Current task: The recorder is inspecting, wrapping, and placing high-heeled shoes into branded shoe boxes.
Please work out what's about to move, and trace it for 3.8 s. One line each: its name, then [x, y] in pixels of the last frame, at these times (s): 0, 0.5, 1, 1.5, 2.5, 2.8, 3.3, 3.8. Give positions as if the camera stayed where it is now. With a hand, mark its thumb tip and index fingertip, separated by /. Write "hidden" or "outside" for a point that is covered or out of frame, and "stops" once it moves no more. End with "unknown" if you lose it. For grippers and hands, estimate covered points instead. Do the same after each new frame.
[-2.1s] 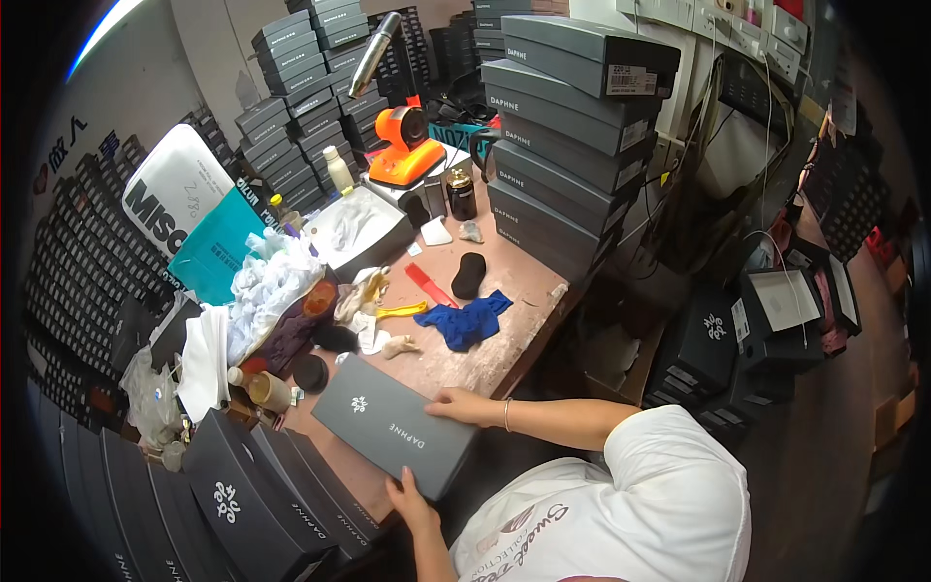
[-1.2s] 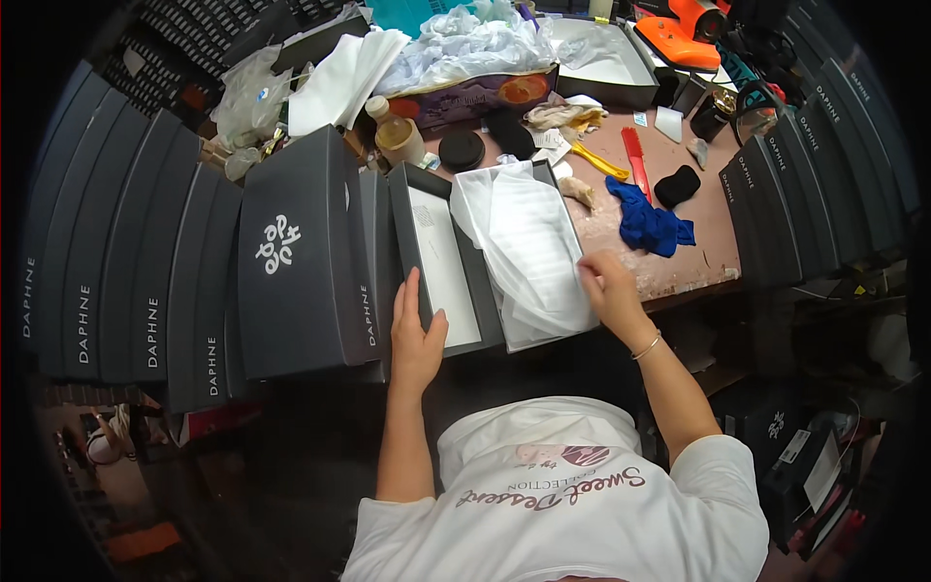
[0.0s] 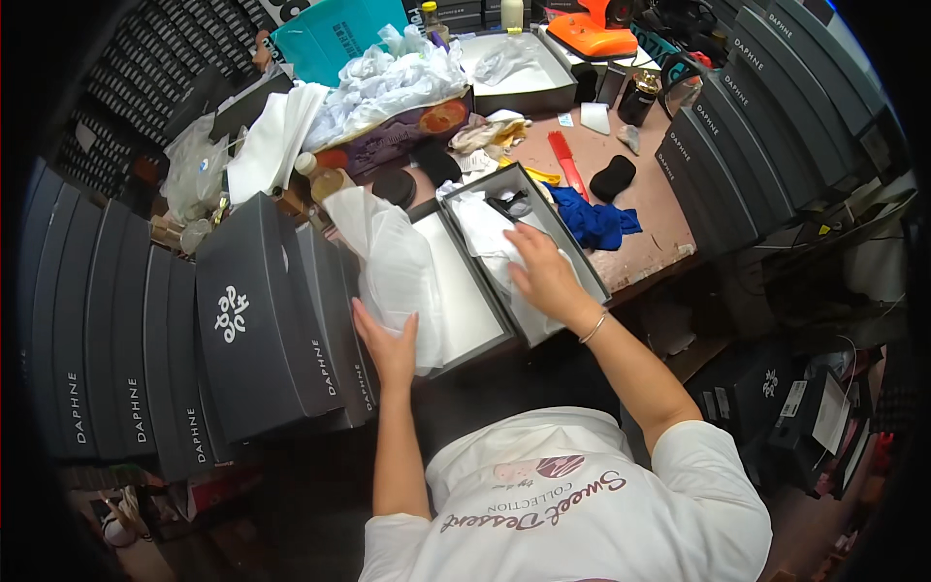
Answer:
black pointed slingback heel: [512, 204] [512, 204] [526, 256] [550, 218] [474, 367] [479, 360] [493, 371] [418, 262]
black pointed slingback heel: hidden hidden hidden [519, 285] [519, 285] [519, 285] [519, 285] [505, 253]
white foam wrapping sleeve: [396, 274] [377, 200] stops
white tissue shoe bag: [489, 237] [491, 244] [452, 284] [425, 281] stops
left hand: [409, 317]/[366, 297] [482, 290]/[499, 269] [424, 299]/[423, 298] [424, 284]/[416, 258] [464, 352]/[490, 347] [458, 357]/[479, 346] [503, 381]/[482, 351] [480, 317]/[468, 286]
right hand: [513, 266]/[509, 235] [514, 320]/[511, 309] [536, 259]/[532, 230] [588, 226]/[573, 206] [517, 227]/[507, 205] [486, 387]/[480, 354] [491, 349]/[492, 294] [524, 300]/[534, 284]

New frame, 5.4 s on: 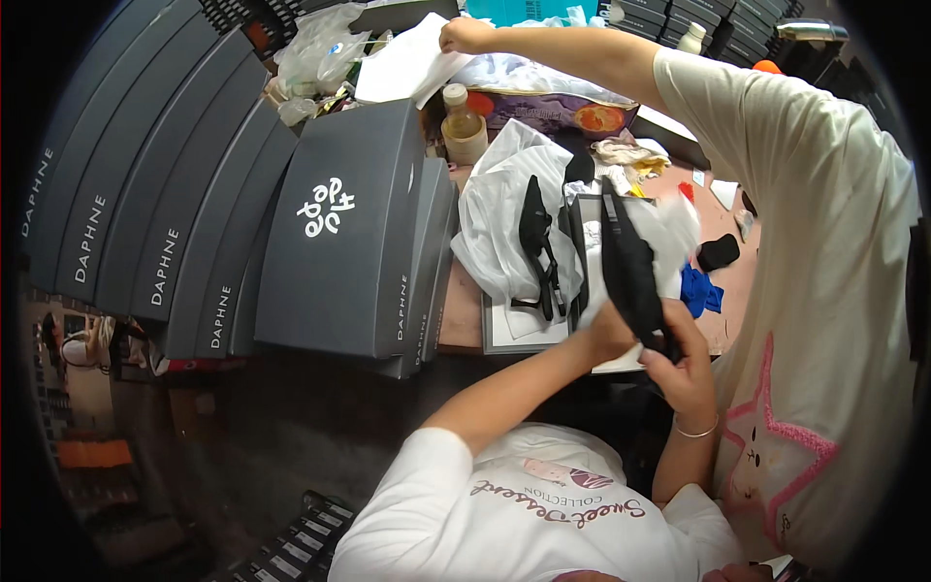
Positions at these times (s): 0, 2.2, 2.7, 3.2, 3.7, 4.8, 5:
black pointed slingback heel: [633, 276] [548, 355] [553, 360] [529, 346] [524, 344] [545, 384] [545, 383]
white tissue paper sheet: [666, 240] [631, 282] [640, 284] stops
crumpled white paper wad: hidden hidden hidden hidden [583, 300] [590, 317] [544, 388]
left hand: [644, 323]/[648, 305] [507, 336]/[558, 350] [513, 352]/[553, 353] [517, 346]/[537, 351] [521, 344]/[514, 326] [535, 377]/[530, 334] [533, 372]/[532, 332]
right hand: [649, 352]/[655, 309] [616, 293]/[615, 280] [559, 323]/[551, 299] [597, 263]/[593, 234] [595, 307]/[600, 286] [577, 334]/[576, 307] [546, 396]/[548, 380]

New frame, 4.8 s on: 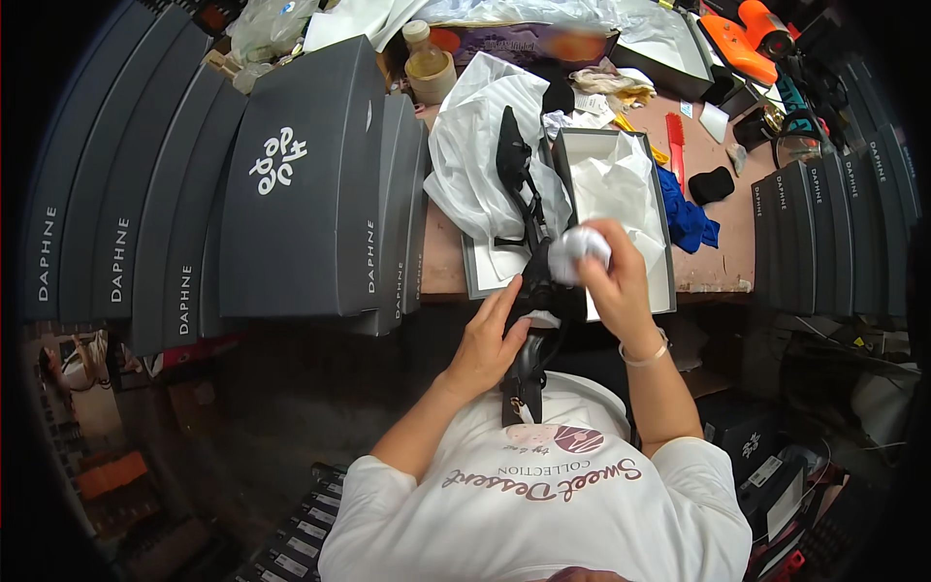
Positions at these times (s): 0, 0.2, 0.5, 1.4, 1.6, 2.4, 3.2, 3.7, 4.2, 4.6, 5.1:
black pointed slingback heel: [518, 172] [518, 172] [518, 172] [518, 172] [518, 172] [518, 172] [516, 171] [508, 277] [521, 282] [551, 301] [558, 349]
black pointed slingback heel: [535, 332] [533, 330] [522, 328] [533, 334] [537, 319] [593, 244] [598, 237] [606, 275] [621, 271] [640, 224] [636, 217]
crumpled white paper wad: [579, 253] [535, 335] [535, 331] [533, 320] [534, 312] hidden hidden hidden hidden hidden hidden
left hand: [525, 323]/[515, 277] [522, 318]/[517, 274] [503, 322]/[494, 281] [508, 329]/[503, 281] [510, 318]/[510, 266] [643, 573]/[675, 575] [513, 210]/[488, 176] [507, 314]/[524, 323] [499, 317]/[519, 328] [516, 331]/[534, 348] [550, 294]/[580, 276]
right hand: [566, 273]/[562, 243] [539, 344]/[539, 327] [523, 339]/[518, 324] [539, 335]/[549, 272] [545, 317]/[556, 239] [606, 220]/[602, 203] [591, 269]/[604, 219] [662, 317]/[618, 297] [658, 307]/[627, 258] [630, 250]/[636, 210] [590, 282]/[595, 243]

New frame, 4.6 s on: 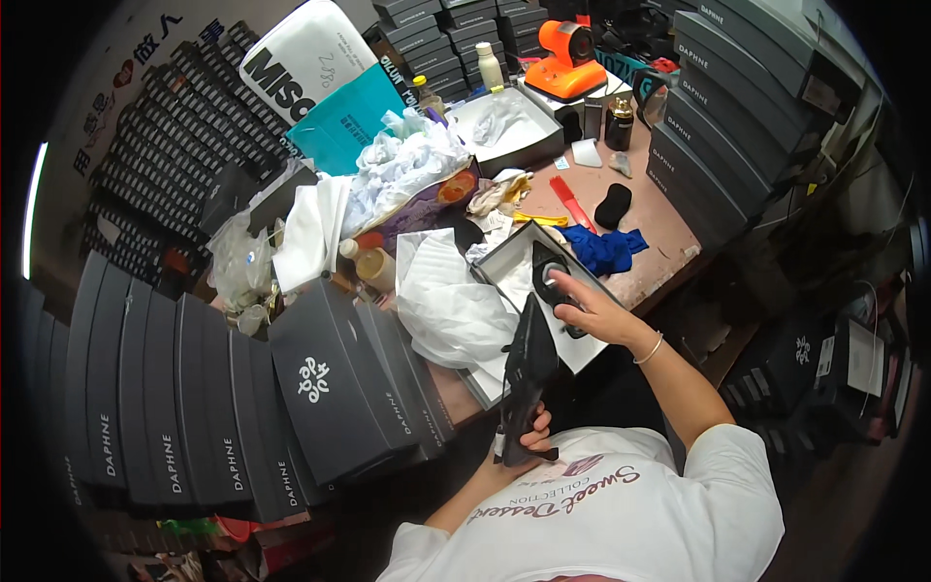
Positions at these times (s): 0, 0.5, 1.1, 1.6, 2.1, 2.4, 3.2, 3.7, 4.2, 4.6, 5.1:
gray shoe box base: [544, 298] [544, 298] [535, 320] stops
black pointed slingback heel: [524, 378] [549, 403] [480, 389] [493, 390] [482, 377] [485, 380] [523, 421] [514, 426] [465, 325] stops
black pointed slingback heel: [557, 288] [547, 288] [531, 312] [521, 316] [521, 316] [521, 316] [521, 316] [521, 316] [521, 316] [515, 292] [525, 395]
white tissue paper sheet: [524, 284] [524, 284] [556, 339] stops
black polishing sponge: [612, 205] [612, 205] [612, 205] [619, 208] [450, 218] [428, 249] [499, 372] [534, 351] [565, 332] [581, 319] [502, 327]
left hand: [519, 410]/[537, 414] [519, 374]/[543, 349] [448, 365]/[481, 365] [465, 374]/[498, 359] [445, 357]/[472, 342] [446, 364]/[471, 343] [479, 403]/[517, 389] [468, 410]/[508, 390] [484, 343]/[447, 316] [524, 329]/[508, 292] [496, 385]/[501, 366]
right hand: [557, 311]/[552, 279] [542, 350]/[537, 322] [581, 334]/[570, 306] [604, 202]/[624, 186] [471, 226]/[454, 209] [437, 249]/[431, 250] [513, 410]/[513, 404] [550, 466]/[538, 468] [569, 327]/[563, 320] [591, 315]/[586, 307] [500, 326]/[491, 323]

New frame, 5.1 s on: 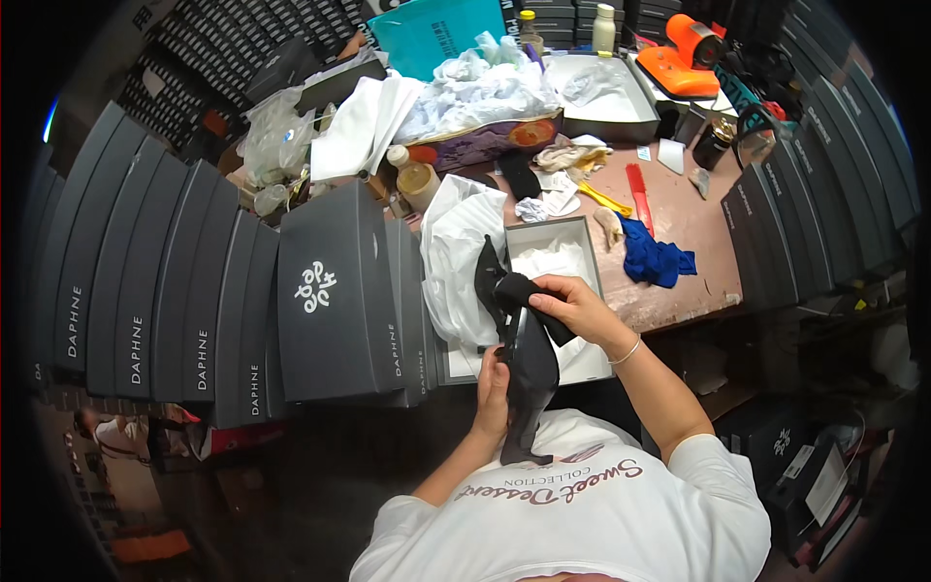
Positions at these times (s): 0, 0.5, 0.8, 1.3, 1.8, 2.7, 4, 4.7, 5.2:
black pointed slingback heel: [492, 279] [492, 279] [492, 279] [492, 279] [492, 279] [492, 279] [491, 292] [474, 310] [463, 321]
black pointed slingback heel: [527, 378] [501, 350] [494, 357] [509, 388] [490, 389] [473, 333] [569, 310] stops
black polishing sponge: [531, 303] [488, 171] [501, 167] hidden hidden [534, 392] [586, 346] [513, 367] [537, 373]
left hand: [503, 359]/[512, 338] [474, 330]/[521, 324] [457, 334]/[505, 325] [473, 357]/[518, 350] [448, 353]/[494, 348] [424, 292]/[452, 287] [497, 315]/[475, 302] [470, 316]/[497, 295] [467, 322]/[481, 325]
right hand: [529, 300]/[520, 293] [491, 190]/[484, 182] [498, 177]/[494, 165] [512, 397]/[516, 394] [506, 411]/[496, 403] [549, 409]/[535, 396] [596, 348]/[589, 331] [534, 395]/[517, 382] [557, 391]/[537, 379]

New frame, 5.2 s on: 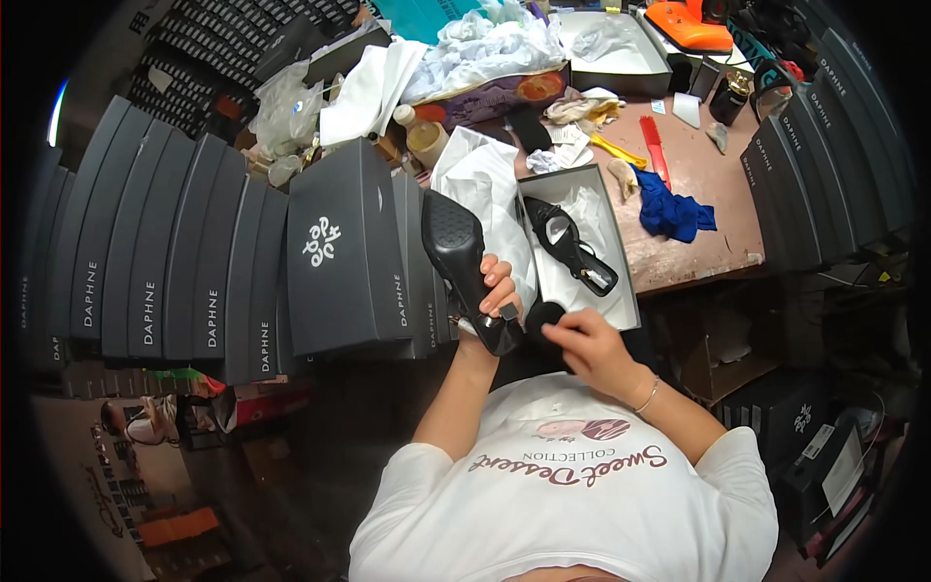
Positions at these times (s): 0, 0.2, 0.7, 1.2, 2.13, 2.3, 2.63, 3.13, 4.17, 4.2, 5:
black pointed slingback heel: [465, 269] [476, 270] [481, 293] [521, 248] [639, 262] [601, 307] [585, 298] [600, 311] hidden hidden hidden
black pointed slingback heel: [569, 244] [569, 244] [569, 244] [569, 244] [569, 244] [569, 244] [569, 244] [569, 244] [569, 244] [569, 244] [697, 257]
white tissue shoe bag: [502, 233] [502, 233] [502, 233] [502, 233] [502, 177] [543, 226] [534, 218] [550, 215] [709, 199] [717, 202] [717, 202]
white tissue paper sheet: [586, 226] [586, 226] [586, 226] [586, 226] [586, 226] [586, 226] [586, 226] [586, 226] [586, 226] [586, 226] [579, 257]
black polishing sponge: [544, 323] [529, 320] [584, 255] [653, 168] stops
left hand: [470, 270]/[484, 272] [479, 273]/[491, 288] [494, 302]/[509, 306] [526, 294]/[531, 272] [502, 182]/[496, 183] [523, 287]/[518, 286] [506, 285]/[507, 254] [533, 273]/[547, 240] [606, 310]/[607, 286] [587, 297]/[589, 280] [570, 215]/[566, 213]
right hand: [566, 343]/[544, 329] [546, 349]/[527, 331] [602, 270]/[588, 255] [543, 326]/[555, 252] [714, 319]/[658, 271] [637, 287]/[596, 281] [612, 280]/[585, 282] [622, 291]/[598, 285] [662, 240]/[664, 218] [638, 255]/[641, 227] [692, 302]/[687, 270]

